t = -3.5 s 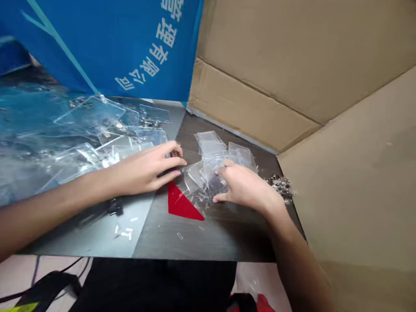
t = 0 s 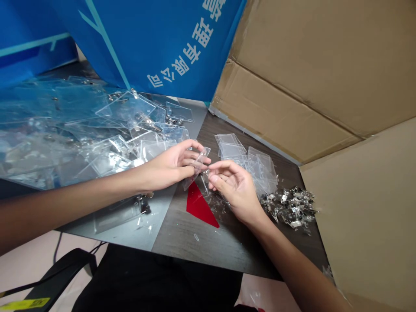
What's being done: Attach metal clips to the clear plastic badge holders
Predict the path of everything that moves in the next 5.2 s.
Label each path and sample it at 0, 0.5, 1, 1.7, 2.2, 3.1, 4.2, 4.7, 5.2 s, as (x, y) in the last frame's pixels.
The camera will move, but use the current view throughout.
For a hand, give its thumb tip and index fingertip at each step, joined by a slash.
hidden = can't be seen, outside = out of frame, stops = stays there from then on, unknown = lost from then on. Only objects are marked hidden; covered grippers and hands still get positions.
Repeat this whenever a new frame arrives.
clear plastic badge holder: (197, 168) (198, 169) (201, 168) (201, 165) (197, 161) (197, 160) (189, 150) hidden hidden
small metal clip: (211, 173) (210, 174) (212, 177) (226, 184) (215, 180) (212, 180) (200, 156) hidden hidden
left hand: (200, 174)/(203, 153) (206, 171)/(202, 153) (205, 172)/(202, 152) (205, 171)/(199, 150) (205, 170)/(198, 143) (207, 175)/(201, 140) (202, 159)/(204, 127) unknown
right hand: (207, 176)/(210, 174) (210, 172)/(206, 172) (212, 173)/(209, 184) (209, 176)/(210, 182) (209, 180)/(203, 167) (207, 184)/(202, 164) (216, 180)/(213, 164) (273, 193)/(281, 193) (293, 191)/(278, 188)

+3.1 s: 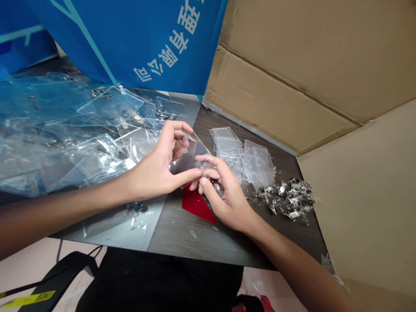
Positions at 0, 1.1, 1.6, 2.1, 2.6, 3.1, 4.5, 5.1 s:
clear plastic badge holder: (188, 156) (180, 145) hidden hidden hidden hidden hidden hidden
small metal clip: (206, 176) (192, 152) hidden hidden hidden hidden hidden hidden
clear plastic badge holder: hidden hidden hidden hidden (241, 157) (227, 157) (205, 143) (198, 178)
small metal clip: hidden hidden hidden (278, 179) (259, 159) hidden hidden hidden
left hand: (201, 171)/(192, 135) (194, 155)/(194, 121) unknown
right hand: (200, 180)/(194, 160) (211, 176)/(207, 159) (271, 186)/(279, 185) (290, 183)/(275, 181) (255, 162)/(255, 162) (235, 149)/(229, 148) (212, 161)/(211, 158) (217, 172)/(207, 177)

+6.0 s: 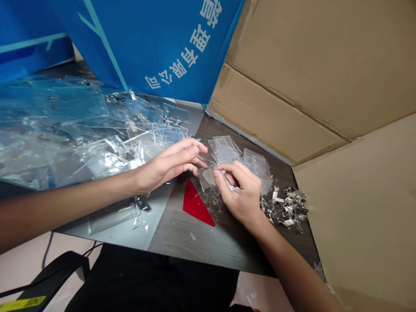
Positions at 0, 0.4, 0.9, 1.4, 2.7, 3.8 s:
clear plastic badge holder: (205, 166) (204, 164) (194, 166) (199, 170) (200, 167) (201, 165)
small metal clip: (229, 181) (230, 188) (216, 176) (208, 177) (206, 175) (212, 173)
left hand: (207, 153)/(207, 154) (208, 183)/(210, 145) (195, 167)/(211, 146) (205, 169)/(211, 157) (205, 172)/(203, 157) (210, 173)/(204, 162)
right hand: (217, 170)/(213, 173) (208, 178)/(207, 184) (210, 172)/(202, 168) (202, 173)/(203, 178) (203, 178)/(208, 170) (207, 179)/(211, 167)

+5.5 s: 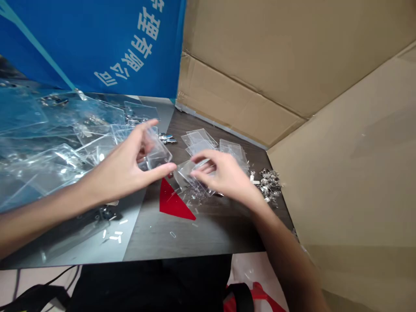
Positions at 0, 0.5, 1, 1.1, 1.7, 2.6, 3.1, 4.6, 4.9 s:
clear plastic badge holder: hidden (233, 159) (233, 159) (233, 159) (229, 158) (182, 166) (175, 172) (166, 171) (166, 172)
small metal clip: hidden (249, 172) (251, 162) hidden hidden hidden hidden (183, 173) (176, 174)
right hand: (194, 173)/(193, 164) (248, 174)/(251, 170) (252, 161)/(250, 163) (249, 153)/(246, 158) (228, 155)/(234, 161) (176, 170)/(181, 183) (175, 175)/(175, 167) (181, 169)/(166, 168) (174, 175)/(170, 169)

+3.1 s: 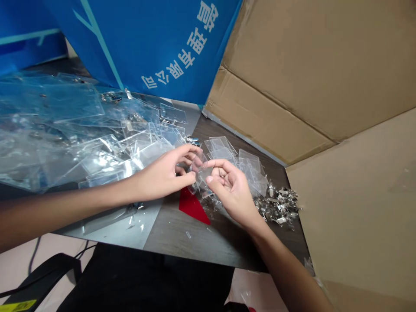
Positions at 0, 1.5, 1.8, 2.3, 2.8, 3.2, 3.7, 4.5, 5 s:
clear plastic badge holder: (201, 173) (191, 171) (193, 172) (193, 171) (196, 177) (197, 174) (195, 167) (192, 166) (157, 100)
small metal clip: hidden (209, 176) (203, 176) (204, 176) (209, 179) (208, 179) (211, 178) (212, 184) (166, 128)
left hand: (199, 177)/(204, 157) (198, 168)/(198, 157) (197, 169)/(197, 158) (196, 168)/(196, 159) (203, 176)/(201, 168) (210, 178)/(205, 170) (206, 177)/(196, 163) (207, 181)/(198, 155) (173, 105)/(159, 66)
right hand: (203, 177)/(203, 169) (208, 171)/(193, 169) (201, 177)/(198, 170) (200, 178)/(202, 174) (196, 183)/(206, 175) (198, 185)/(206, 173) (197, 185)/(205, 173) (201, 183)/(204, 182) (264, 178)/(268, 177)

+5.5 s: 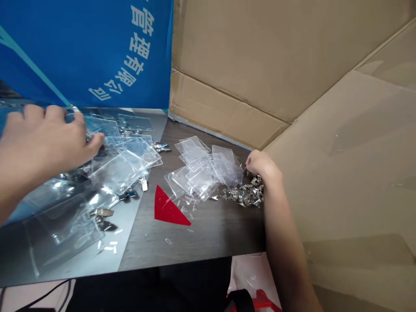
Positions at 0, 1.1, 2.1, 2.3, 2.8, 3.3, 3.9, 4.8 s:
clear plastic badge holder: (195, 158) (194, 160) (163, 162) (168, 170) (170, 172) (169, 171) (169, 167) (166, 165)
small metal clip: (248, 169) hidden (182, 175) (172, 184) (173, 174) (171, 178) (180, 176) (176, 176)
left hand: (118, 132)/(88, 106) (170, 179)/(178, 158) (157, 173)/(164, 146) (160, 172)/(169, 150) (169, 169)/(169, 154) (169, 172)/(169, 154) (173, 177)/(170, 158) (172, 175)/(162, 151)
right hand: (249, 170)/(244, 167) (193, 155)/(193, 166) (175, 174)/(171, 171) (165, 181)/(166, 187) (170, 172)/(176, 179) (168, 175)/(174, 181) (170, 179)/(169, 172) (170, 181)/(174, 171)

